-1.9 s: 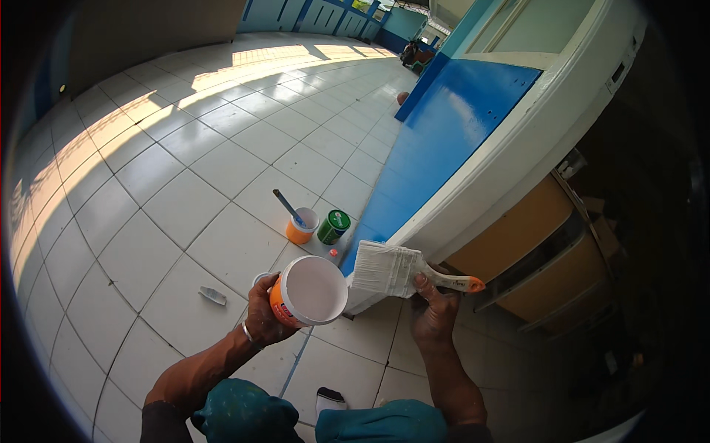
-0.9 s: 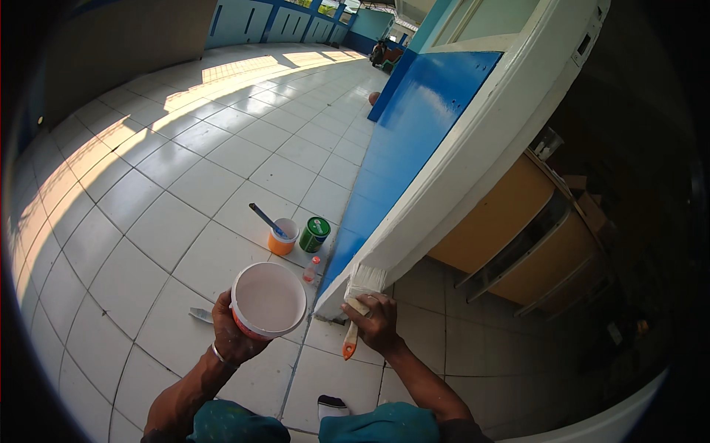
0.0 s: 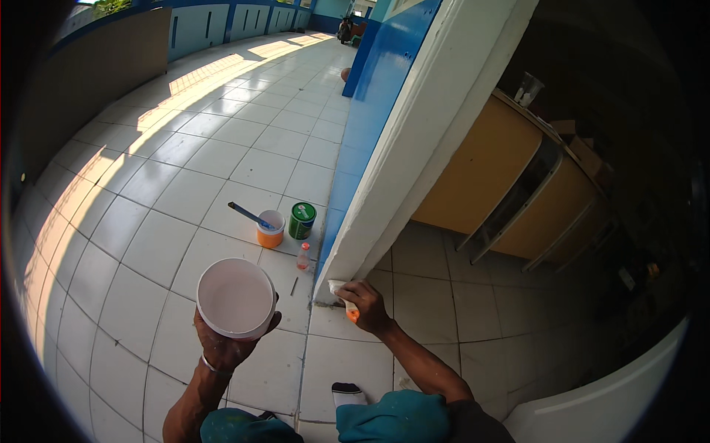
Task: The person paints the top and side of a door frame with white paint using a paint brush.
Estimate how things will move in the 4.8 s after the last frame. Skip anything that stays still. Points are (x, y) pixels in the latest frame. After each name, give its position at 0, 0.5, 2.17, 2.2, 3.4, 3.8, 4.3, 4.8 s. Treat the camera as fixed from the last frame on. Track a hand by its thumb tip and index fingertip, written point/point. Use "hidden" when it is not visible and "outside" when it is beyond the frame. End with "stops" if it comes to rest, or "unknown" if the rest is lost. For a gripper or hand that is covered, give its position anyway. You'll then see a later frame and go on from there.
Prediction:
orange tub of white paint: (235, 299) (194, 283) (133, 335) (133, 332) (137, 324) (140, 328) (149, 324) (162, 315)
paint brush with orange-tipped handle: (345, 299) (331, 314) (364, 320) (364, 323) (385, 292) (396, 268) (380, 290) (400, 264)
left hand: (203, 289)/(243, 276) (161, 285)/(207, 264) (127, 330)/(156, 299) (127, 330)/(156, 299) (127, 317)/(154, 293) (126, 322)/(155, 294) (128, 324)/(164, 292) (138, 318)/(176, 282)
right hand: (347, 304)/(338, 293) (333, 321)/(324, 311) (366, 319)/(370, 315) (370, 322)/(372, 318) (382, 299)/(388, 298) (381, 284)/(388, 277) (376, 296)/(376, 289) (389, 288)/(387, 282)

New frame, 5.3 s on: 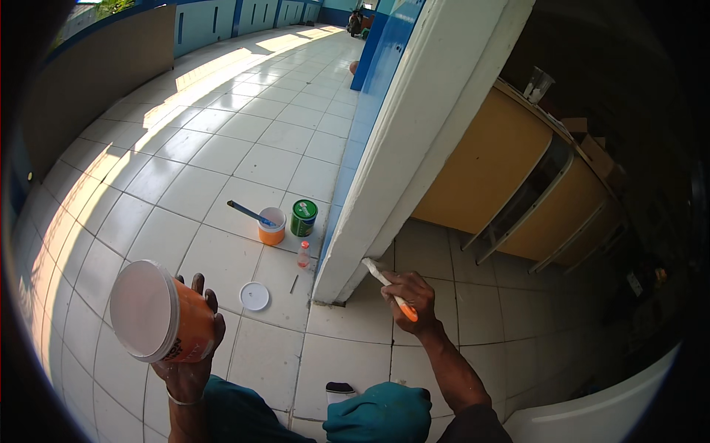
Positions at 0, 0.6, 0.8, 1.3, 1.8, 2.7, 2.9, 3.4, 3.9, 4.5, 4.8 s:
orange tub of white paint: (160, 315) (152, 326) (147, 326) (154, 326) (163, 312) (185, 301) (193, 298) (217, 297) (304, 296) stops
paint brush with orange-tipped handle: (389, 288) (352, 310) (347, 317) (354, 308) (447, 220) (500, 146) (569, 90) (479, 242) (391, 252) (315, 281) (321, 278)
left hand: (138, 312)/(175, 282) (135, 339)/(168, 287) (140, 357)/(159, 290) (147, 355)/(170, 286) (138, 311)/(173, 281) (159, 303)/(195, 275) (166, 299)/(203, 275) (186, 294)/(224, 272) (262, 284)/(309, 266) (263, 289)/(308, 279) (263, 287)/(310, 277)
right hand: (388, 294)/(386, 290) (342, 322)/(343, 316) (338, 327)/(341, 323) (347, 313)/(351, 309) (428, 227)/(440, 221) (483, 149)/(492, 140) (540, 103)/(553, 93) (476, 265)/(489, 250) (368, 292)/(368, 231) (314, 309)/(305, 277) (321, 309)/(310, 279)

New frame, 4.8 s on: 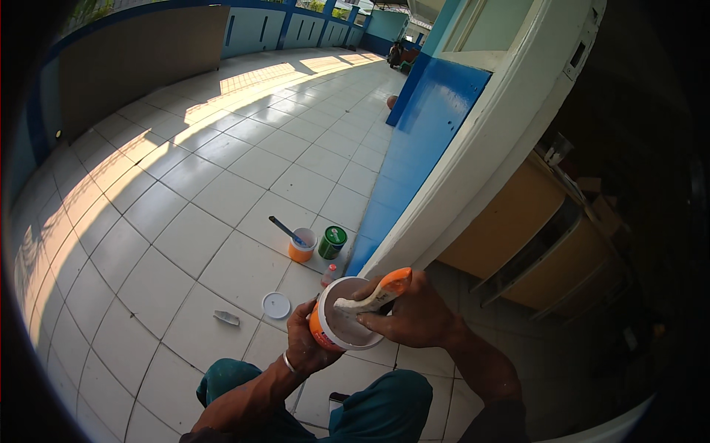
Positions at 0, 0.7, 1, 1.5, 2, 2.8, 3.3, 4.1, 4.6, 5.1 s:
orange tub of white paint: (344, 316) (337, 313) (336, 310) (332, 307) (331, 302) (335, 306) (331, 306) (331, 306) (331, 302) (318, 300)
paint brush with orange-tipped handle: (371, 298) (518, 233) (574, 177) (571, 167) (560, 160) (435, 301) (540, 214) (440, 275) (469, 216) (595, 108)
left hand: (312, 299)/(351, 297) (306, 300)/(342, 292) (303, 298)/(339, 289) (300, 297)/(338, 289) (297, 295)/(337, 286) (300, 295)/(338, 285) (299, 291)/(334, 286) (295, 292)/(332, 281) (291, 288)/(332, 279) (279, 291)/(320, 279)
right hand: (367, 321)/(363, 297) (532, 243)/(533, 223) (564, 175)/(582, 161) (558, 167)/(569, 155) (550, 162)/(556, 143) (432, 303)/(432, 294) (531, 210)/(541, 199) (435, 275)/(437, 266) (458, 233)/(451, 218) (587, 108)/(590, 98)

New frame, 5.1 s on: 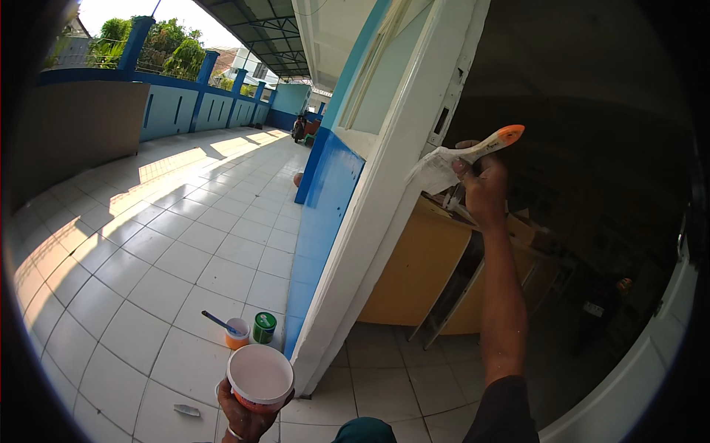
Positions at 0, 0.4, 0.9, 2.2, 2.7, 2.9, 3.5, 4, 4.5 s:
orange tub of white paint: (261, 379) (258, 375) (256, 375) (290, 331) (313, 41) outside outside (266, 3) outside
paint brush with orange-tipped handle: (461, 158) (472, 143) (483, 107) (529, 27) (500, 74) outside (495, 26) outside outside
left hand: (225, 376)/(257, 360) (229, 372)/(259, 356) (225, 373)/(255, 360) (240, 316)/(281, 306) outside/(337, 118) unknown
right hand: (454, 162)/(456, 151) (462, 147)/(465, 128) (476, 108)/(476, 98) (518, 23)/(525, 20) (502, 87)/(495, 60) (506, 1)/outside (493, 35)/(482, 11) outside outside

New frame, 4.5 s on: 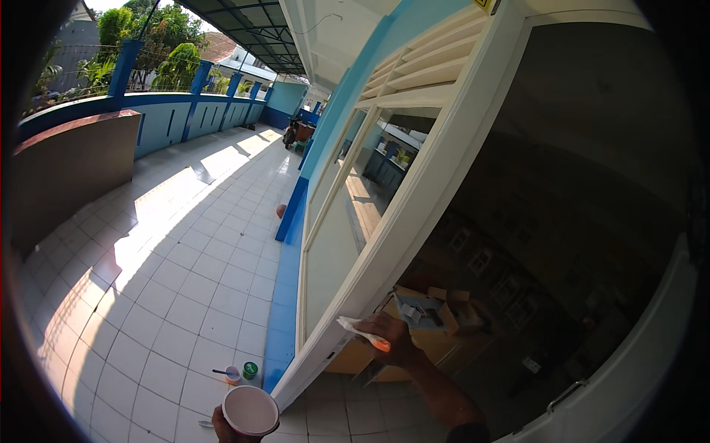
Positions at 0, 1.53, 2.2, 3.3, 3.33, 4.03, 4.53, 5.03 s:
orange tub of white paint: (250, 411) (337, 415) (376, 399) (352, 386) (353, 385) (331, 385) (325, 389) (321, 388)
paint brush with orange-tipped handle: (363, 333) (426, 396) (446, 362) (374, 364) (375, 360) (444, 258) (498, 178) (451, 259)
left hand: (217, 405)/(246, 393) (318, 407)/(345, 401) (363, 399)/(370, 384) (332, 377)/(349, 364) (332, 378)/(349, 366) (306, 384)/(323, 370) (301, 390)/(316, 376) (297, 390)/(312, 376)
right hand: (362, 332)/(357, 324) (434, 398)/(426, 390) (443, 372)/(435, 361) (373, 378)/(369, 366) (374, 376)/(369, 365) (438, 261)/(443, 248) (482, 184)/(483, 173) (440, 264)/(440, 250)

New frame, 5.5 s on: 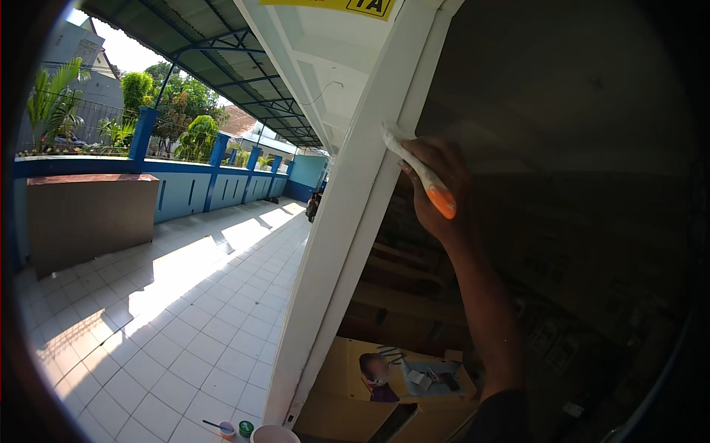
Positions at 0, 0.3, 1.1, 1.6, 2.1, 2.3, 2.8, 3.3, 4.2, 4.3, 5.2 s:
orange tub of white paint: (274, 435) (270, 431) outside outside outside outside outside (341, 439) outside outside outside
paint brush with orange-tipped handle: (417, 167) (404, 247) (425, 132) (360, 273) (379, 396) (384, 412) (388, 418) (387, 369) (277, 365) (276, 362) (291, 328)
clear water bottle with red cap: hidden hidden hidden hidden hidden (315, 383) (315, 383) (315, 383) (296, 390) (296, 387) (303, 352)
left hand: (246, 442)/(271, 435) (241, 442)/(268, 434) outside/(278, 441) outside/(279, 442) outside outside outside outside/(325, 432) outside outside outside
right hand: (410, 169)/(409, 146) (383, 262)/(386, 240) (413, 146)/(413, 136) (360, 274)/(355, 258) (370, 407)/(367, 394) (388, 410)/(381, 401) (384, 430)/(381, 417) (378, 370)/(377, 367) (285, 378)/(281, 372) (285, 374)/(282, 369) (294, 340)/(294, 335)

